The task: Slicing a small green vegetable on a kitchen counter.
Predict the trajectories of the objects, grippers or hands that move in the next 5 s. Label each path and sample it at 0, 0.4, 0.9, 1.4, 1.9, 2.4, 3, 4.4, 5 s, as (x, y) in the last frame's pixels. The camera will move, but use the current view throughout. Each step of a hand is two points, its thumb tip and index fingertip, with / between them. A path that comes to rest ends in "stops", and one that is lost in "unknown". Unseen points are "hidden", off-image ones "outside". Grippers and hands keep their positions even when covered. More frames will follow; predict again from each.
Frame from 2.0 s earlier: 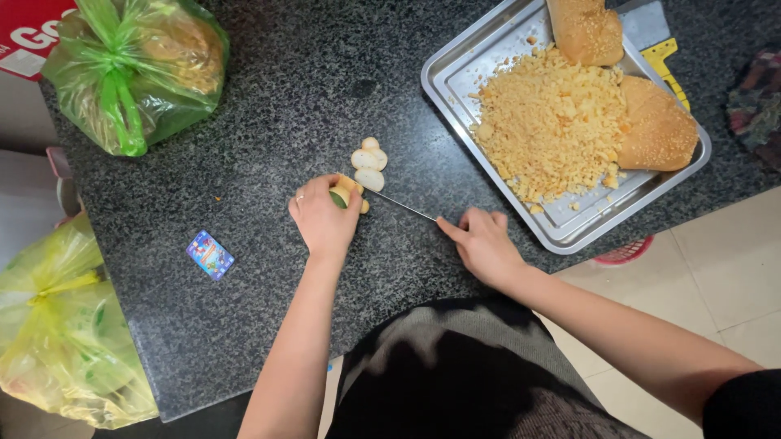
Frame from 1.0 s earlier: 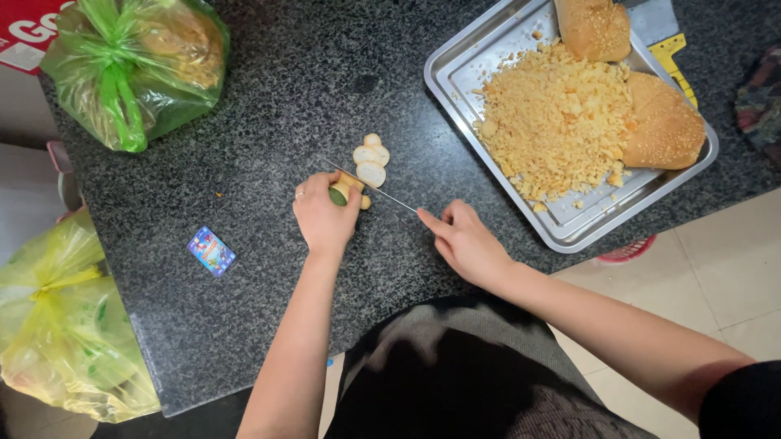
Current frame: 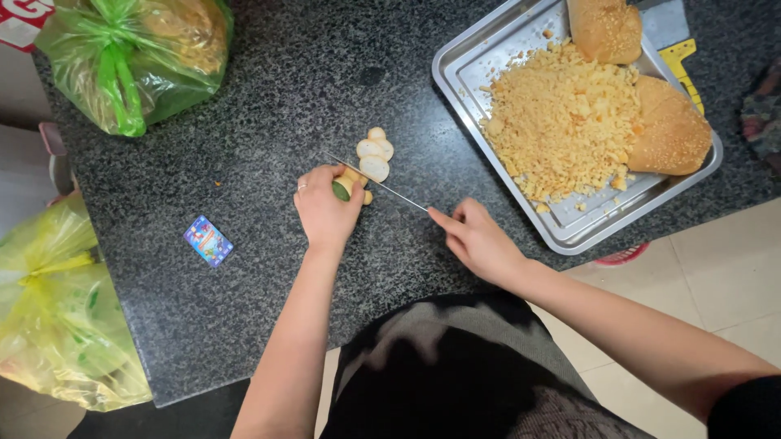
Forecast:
long kitchen knife: (398, 194) (341, 161) (375, 183) (398, 197) (358, 170) (390, 199) (397, 202) (382, 193) (352, 171)
right hand: (451, 238)/(429, 214) (393, 204)/(372, 178) (423, 227)/(403, 202) (448, 238)/(424, 213) (408, 217)/(390, 191) (440, 242)/(418, 217) (452, 247)/(428, 220) (429, 234)/(404, 209) (405, 219)/(382, 191)

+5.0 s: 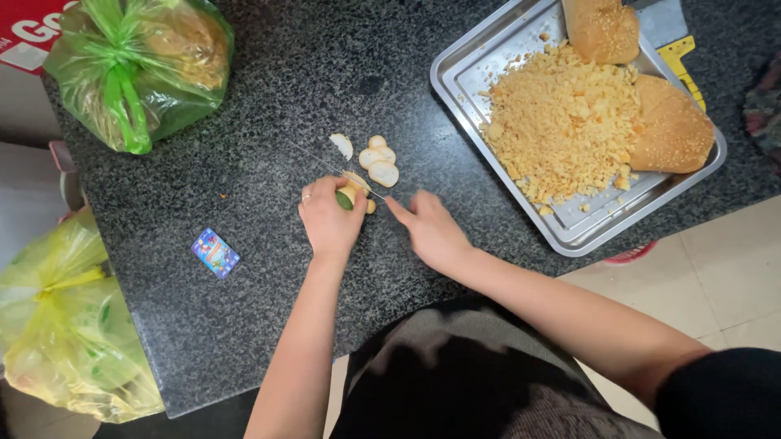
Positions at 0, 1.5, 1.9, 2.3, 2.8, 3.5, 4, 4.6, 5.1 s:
long kitchen knife: (356, 179) (383, 199) (413, 215) (387, 201) (402, 205) (399, 213) (359, 191) (392, 210) (369, 199)
right hand: (409, 225)/(386, 198) (431, 235)/(408, 213) (466, 250)/(443, 230) (434, 234)/(412, 215) (457, 248)/(436, 222) (459, 254)/(433, 229) (405, 225)/(383, 200) (449, 251)/(424, 227) (419, 237)/(395, 212)

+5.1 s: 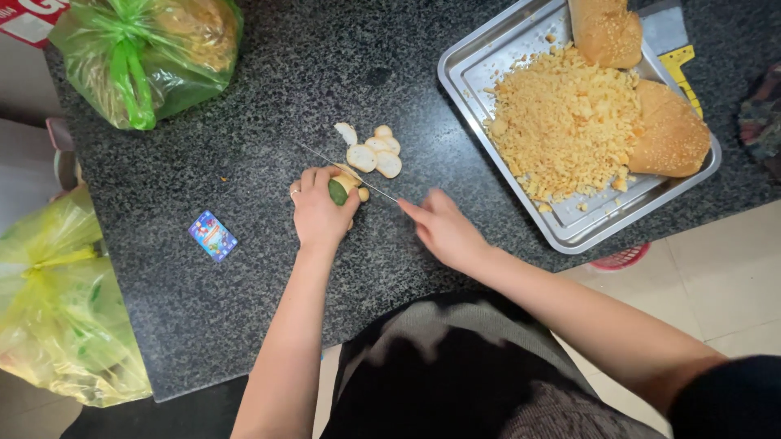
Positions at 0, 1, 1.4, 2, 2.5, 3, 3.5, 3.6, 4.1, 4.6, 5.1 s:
long kitchen knife: (372, 187) (373, 187) (359, 176) (393, 200) (383, 197) (393, 203) (356, 178) (377, 191) (351, 174) (396, 184) (395, 203)
right hand: (421, 226)/(398, 201) (423, 228)/(402, 207) (410, 226)/(391, 198) (442, 240)/(418, 214) (424, 239)/(404, 213) (440, 247)/(419, 220) (407, 227)/(385, 197) (425, 234)/(402, 205) (403, 218)/(382, 191) (450, 235)/(428, 208) (452, 245)/(423, 218)

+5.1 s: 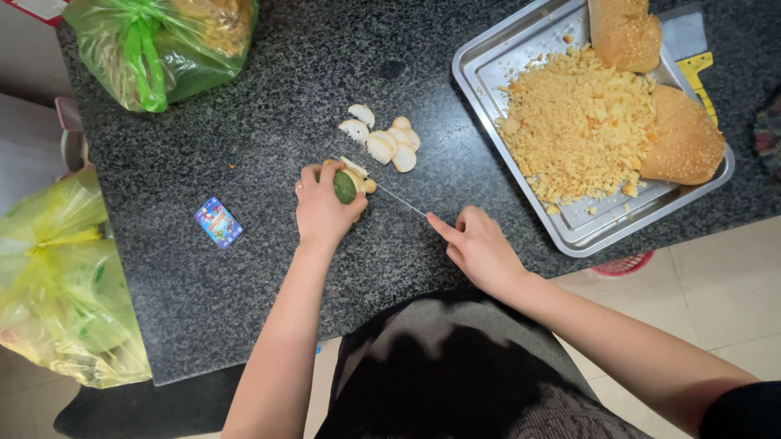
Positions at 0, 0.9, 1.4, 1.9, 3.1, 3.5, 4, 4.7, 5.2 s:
long kitchen knife: (400, 199) (392, 197) (396, 199) (361, 175) (405, 205) (366, 185) (386, 196) (389, 193) (407, 203)
right hand: (455, 243)/(428, 215) (435, 244)/(415, 212) (446, 241)/(421, 210) (412, 219)/(392, 190) (449, 244)/(436, 225) (408, 217)/(394, 199) (427, 231)/(413, 210) (436, 228)/(419, 212) (457, 232)/(438, 217)

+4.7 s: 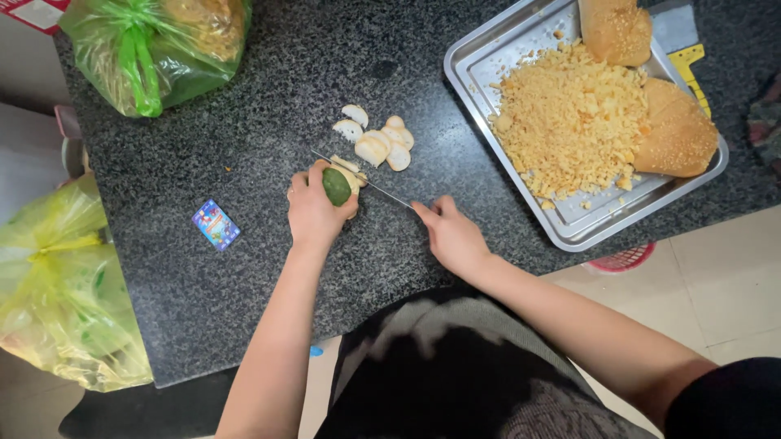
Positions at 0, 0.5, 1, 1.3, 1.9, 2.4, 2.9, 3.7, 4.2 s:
long kitchen knife: (383, 190) (401, 200) (384, 182) (410, 177) (427, 210) (447, 202) (427, 213) (384, 200) (402, 183)
small green and cream vegetable: (338, 185) (338, 184) (336, 185) (338, 186) (337, 181) (350, 188) (349, 189) (315, 202) (335, 184)
small round orange piece: hidden hidden hidden (328, 161) (336, 162) (342, 164) (357, 162) (311, 160) (358, 114)
left hand: (353, 202)/(326, 168) (356, 202)/(327, 167) (353, 200)/(324, 167) (353, 206)/(331, 166) (360, 186)/(323, 171) (354, 215)/(345, 171) (341, 216)/(355, 174) (333, 223)/(303, 192) (343, 208)/(326, 169)
right hand: (430, 224)/(413, 209) (451, 228)/(432, 214) (431, 211)/(416, 196) (450, 219)/(439, 201) (479, 249)/(467, 231) (480, 249)/(474, 229) (472, 254)/(462, 235) (425, 240)/(415, 221) (437, 231)/(432, 212)

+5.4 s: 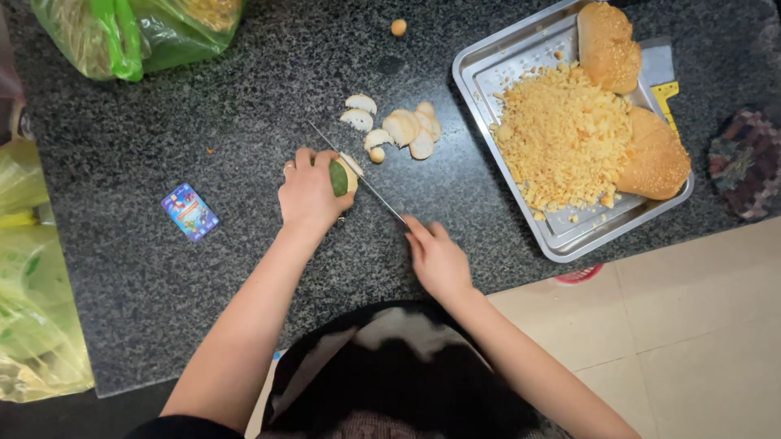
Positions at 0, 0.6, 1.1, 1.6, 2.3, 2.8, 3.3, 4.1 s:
long kitchen knife: (376, 193) (384, 206) (404, 215) (389, 213) (386, 211) (410, 227) (393, 205) (375, 196)
right hand: (410, 239)/(405, 221) (421, 254)/(415, 234) (439, 270)/(433, 251) (433, 267)/(420, 244) (434, 264)/(419, 241) (455, 281)/(442, 257) (427, 258)/(420, 238) (404, 242)/(396, 213)

